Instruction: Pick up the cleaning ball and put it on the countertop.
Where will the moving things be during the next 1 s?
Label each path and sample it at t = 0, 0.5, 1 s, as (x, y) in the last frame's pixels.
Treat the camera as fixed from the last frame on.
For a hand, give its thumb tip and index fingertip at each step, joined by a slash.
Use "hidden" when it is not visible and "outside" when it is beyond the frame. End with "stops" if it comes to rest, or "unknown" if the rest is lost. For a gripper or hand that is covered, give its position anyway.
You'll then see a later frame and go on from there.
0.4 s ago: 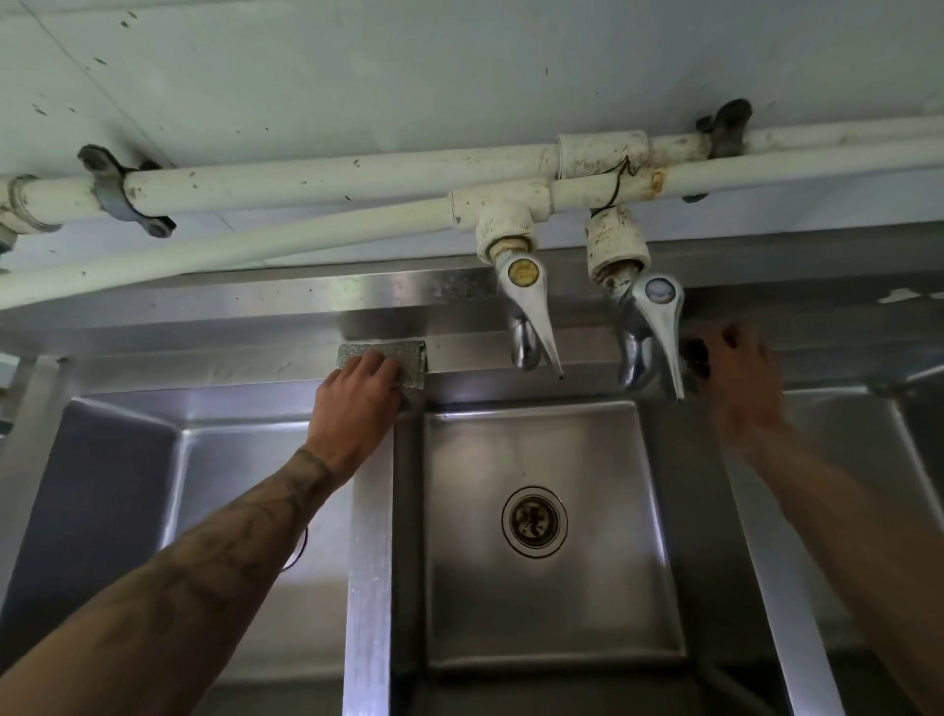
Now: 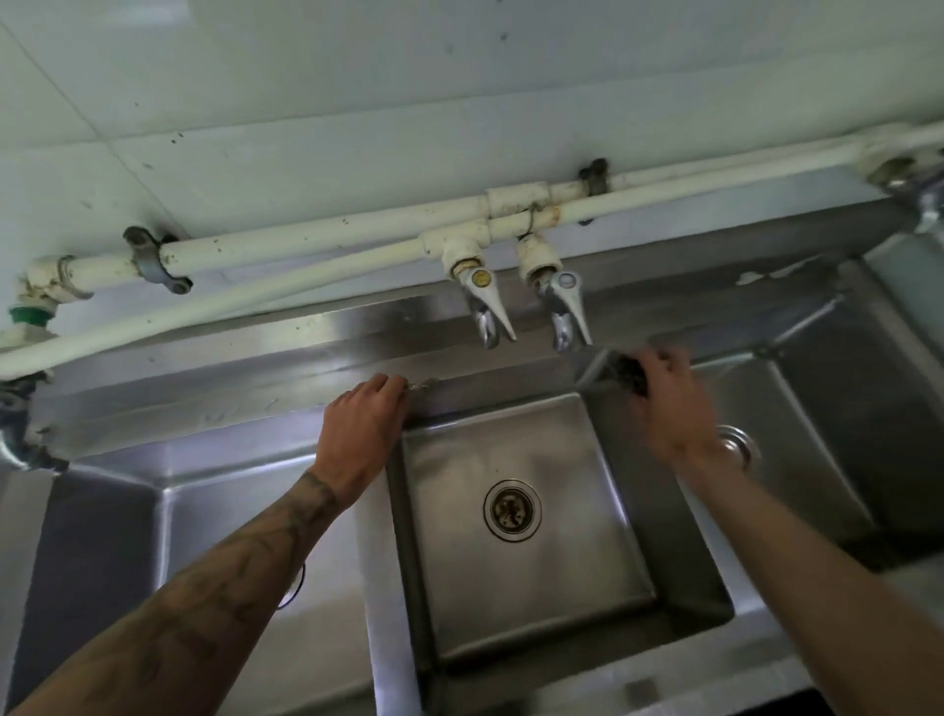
dark steel wool cleaning ball: (631, 373) outside outside
flat silver scouring pad: (413, 387) (605, 602) outside
left hand: (406, 404)/(401, 397) (571, 604)/(577, 593) outside
right hand: (632, 400)/(629, 361) outside outside

